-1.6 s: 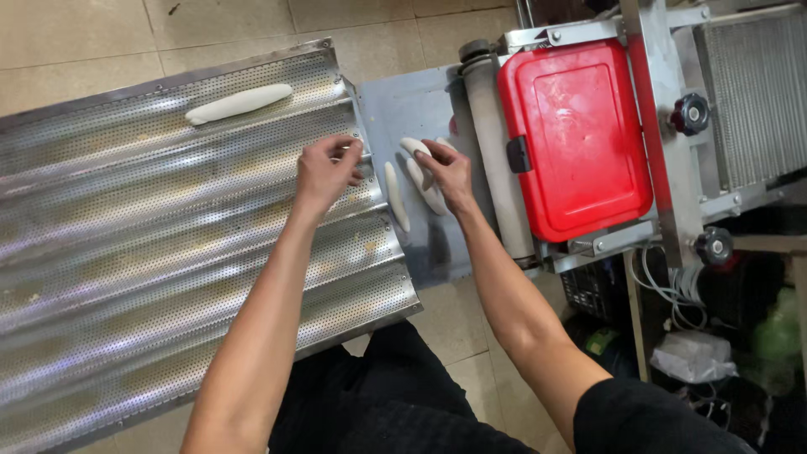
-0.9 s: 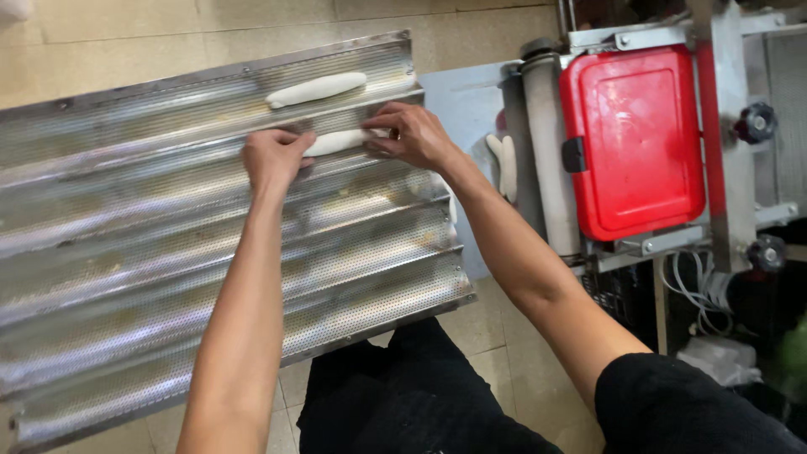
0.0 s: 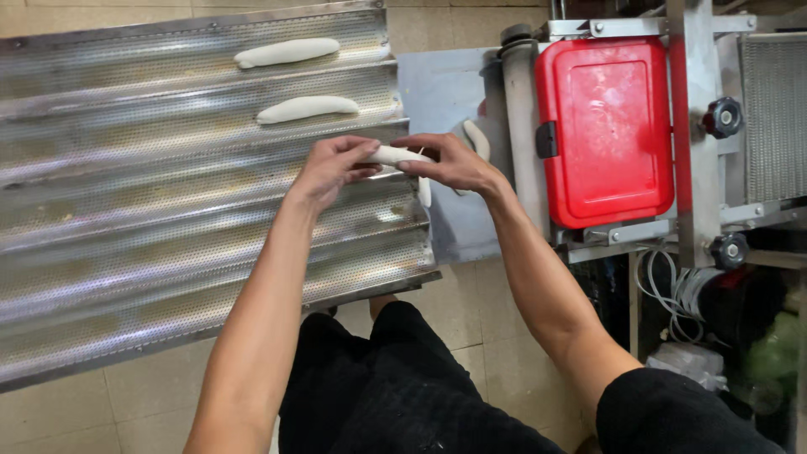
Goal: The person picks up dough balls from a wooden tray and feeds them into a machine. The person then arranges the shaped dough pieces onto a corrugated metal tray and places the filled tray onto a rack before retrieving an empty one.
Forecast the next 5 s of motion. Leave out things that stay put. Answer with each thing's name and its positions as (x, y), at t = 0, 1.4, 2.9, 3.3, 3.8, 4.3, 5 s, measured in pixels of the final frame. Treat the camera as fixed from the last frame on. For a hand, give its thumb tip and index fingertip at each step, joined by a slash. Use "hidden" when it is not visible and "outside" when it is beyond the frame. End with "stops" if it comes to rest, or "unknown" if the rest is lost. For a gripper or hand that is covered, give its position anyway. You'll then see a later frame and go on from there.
shaped dough roll: (397, 156) (365, 151) stops
shaped dough roll: (477, 139) (402, 179) (348, 245) stops
shaped dough roll: (418, 156) (418, 156) (374, 231) (362, 270) stops
shaped dough roll: (425, 192) (425, 192) hidden (425, 138) (426, 118) (184, 76) (124, 20)
left hand: (373, 142)/(378, 144) (378, 166)/(377, 168) (347, 215)/(332, 214) (332, 180)/(331, 184) (370, 122)/(347, 102) (174, 65)/(179, 69) (488, 91)/(486, 89)
right hand: (404, 167)/(397, 149) (413, 183)/(406, 160) (401, 213)/(394, 195) (425, 153)/(431, 138) (449, 111)/(429, 110) (235, 87)/(230, 62) (537, 87)/(537, 69)

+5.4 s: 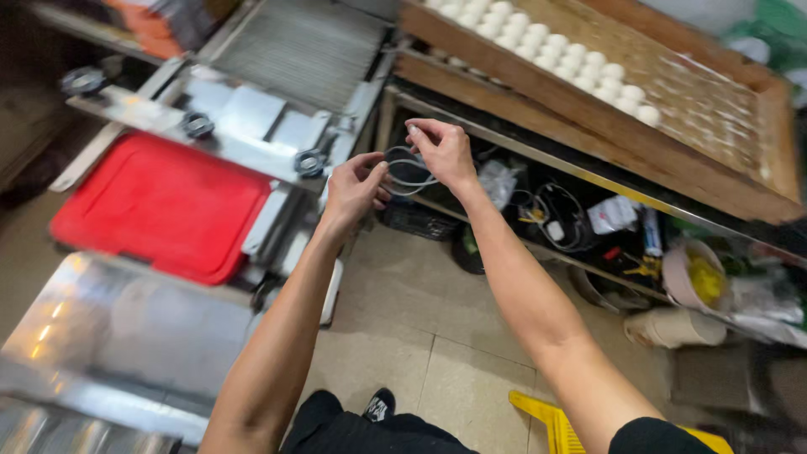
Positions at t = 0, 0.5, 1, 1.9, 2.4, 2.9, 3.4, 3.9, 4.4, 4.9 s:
white dough ball: hidden (610, 101) (610, 101) (670, 60) outside outside hidden hidden hidden hidden
white dough ball: hidden hidden hidden (579, 88) outside outside outside outside hidden hidden
white dough ball: hidden (623, 71) (598, 91) (562, 27) outside outside outside outside outside hidden
white dough ball: hidden hidden hidden hidden hidden (469, 21) (469, 21) (469, 21) (469, 21) (499, 29)
left hand: (385, 164)/(383, 154) (586, 96)/(579, 89) (598, 100)/(594, 89) (591, 88)/(586, 72) outside outside outside outside outside (503, 36)/(503, 20)
right hand: (414, 128)/(409, 122) (612, 111)/(611, 105) (627, 107)/(634, 98) (679, 60)/(670, 56) outside outside outside outside outside (562, 34)/(559, 29)

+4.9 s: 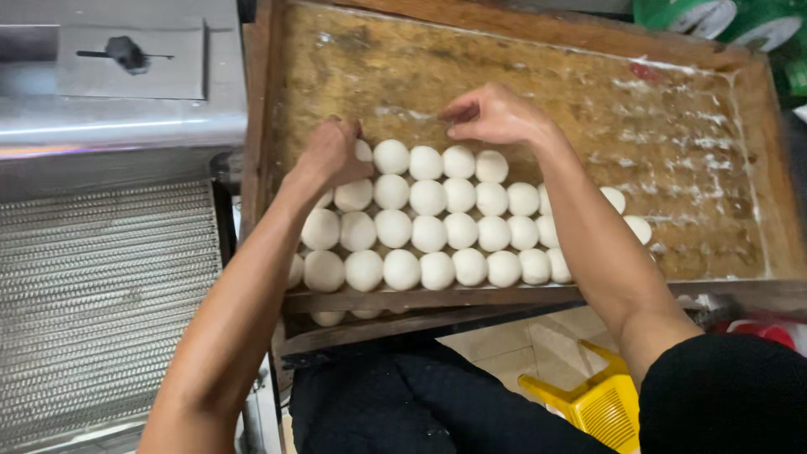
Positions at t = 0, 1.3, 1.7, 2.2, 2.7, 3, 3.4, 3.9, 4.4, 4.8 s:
white dough ball: (492, 166) (145, 46) outside hidden hidden hidden hidden hidden hidden hidden
white dough ball: (391, 156) (134, 101) (28, 134) outside hidden hidden hidden hidden hidden hidden
white dough ball: (358, 154) (127, 153) (35, 173) (67, 134) outside outside hidden hidden hidden hidden
left hand: (369, 167)/(358, 136) (97, 95)/(110, 78) outside outside/(38, 93) outside outside/(22, 186) outside outside outside outside
right hand: (452, 135)/(444, 115) (142, 52)/(132, 19) outside outside outside (52, 11)/outside (93, 209)/(58, 202) outside outside outside

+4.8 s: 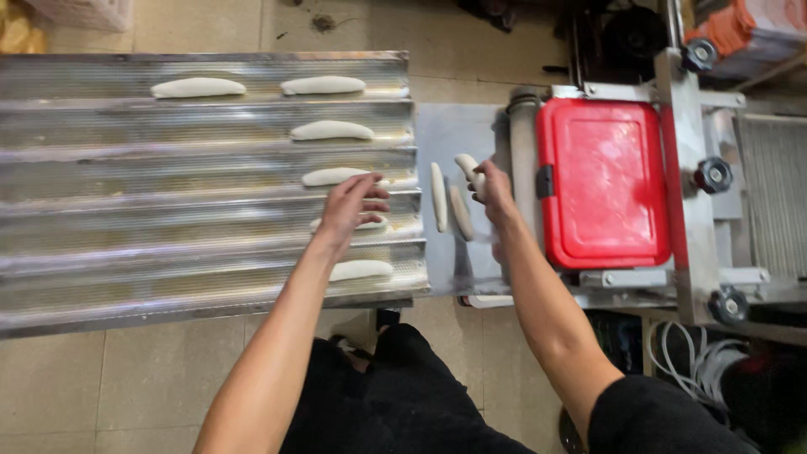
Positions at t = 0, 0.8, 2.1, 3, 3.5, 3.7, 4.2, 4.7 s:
shaped dough roll: (472, 174) (106, 83) hidden (38, 92) stops
shaped dough roll: hidden hidden (485, 173) (212, 116) (213, 133) stops
shaped dough roll: hidden hidden (477, 168) (477, 168) (477, 168) (462, 170) (271, 149) (228, 185)
left hand: (370, 178)/(383, 176) (90, 72)/(92, 79) (410, 165)/(411, 168) (216, 123)/(214, 128) (307, 129)/(302, 131) (375, 147)/(375, 147) (268, 146)/(265, 147) (216, 180)/(201, 187)
right hand: (479, 166)/(471, 170) (137, 91)/(135, 74) (476, 189)/(491, 198) (254, 134)/(251, 117) (475, 189)/(487, 197) (455, 181)/(475, 175) (302, 159)/(297, 145) (328, 157)/(332, 149)

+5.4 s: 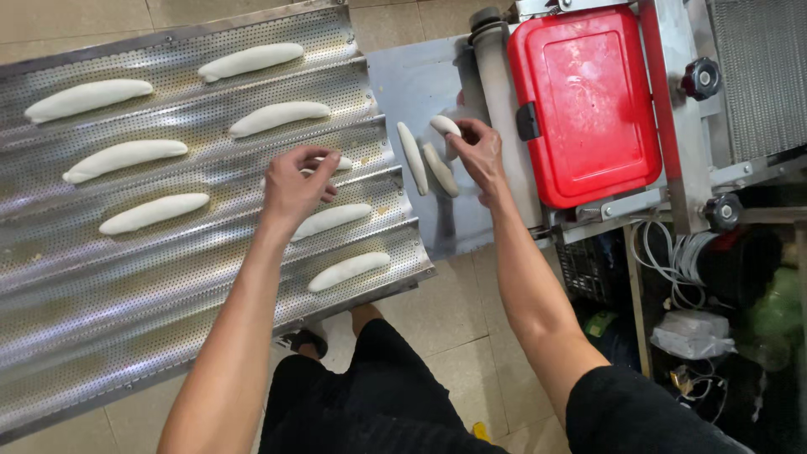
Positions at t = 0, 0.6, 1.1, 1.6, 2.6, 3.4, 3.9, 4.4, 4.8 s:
shaped dough roll: (446, 129) (173, 258) (167, 304) stops
shaped dough roll: (439, 169) (439, 169) (454, 174) (420, 156) outside stops
shaped dough roll: (412, 158) (412, 158) (412, 158) (412, 158) hidden (406, 149) (201, 208) (16, 277) outside
left hand: (336, 156)/(334, 153) (178, 226)/(179, 225) (244, 201)/(242, 199) (364, 179)/(350, 157) outside (288, 172)/(290, 163) (194, 177)/(216, 161) (23, 243)/(6, 242) (145, 226)/(150, 208)
right hand: (450, 137)/(452, 128) (229, 237)/(219, 216) (461, 163)/(469, 150) (444, 163)/(435, 158) (141, 146)/(140, 131) (409, 154)/(417, 144) (242, 206)/(236, 176) (91, 262)/(72, 234) (219, 229)/(224, 200)

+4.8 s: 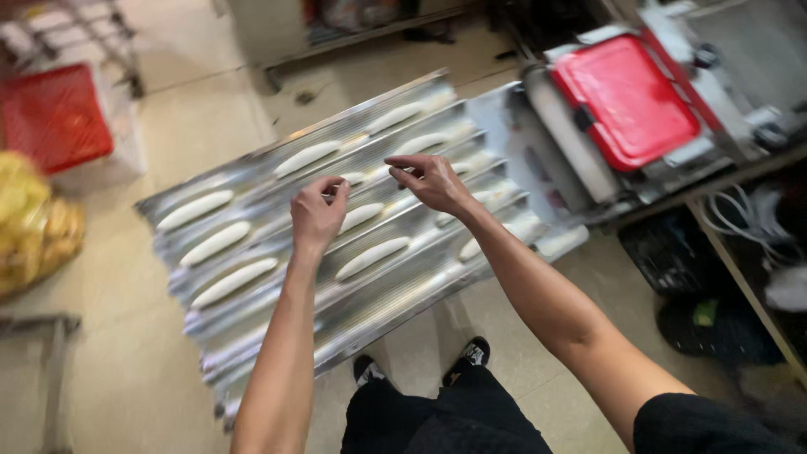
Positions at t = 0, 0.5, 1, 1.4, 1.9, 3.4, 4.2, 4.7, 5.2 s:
left hand: (345, 183)/(340, 180) (726, 226)/(718, 212) outside outside outside outside outside outside outside
right hand: (391, 172)/(386, 160) (780, 225)/(774, 213) outside outside outside outside outside outside outside

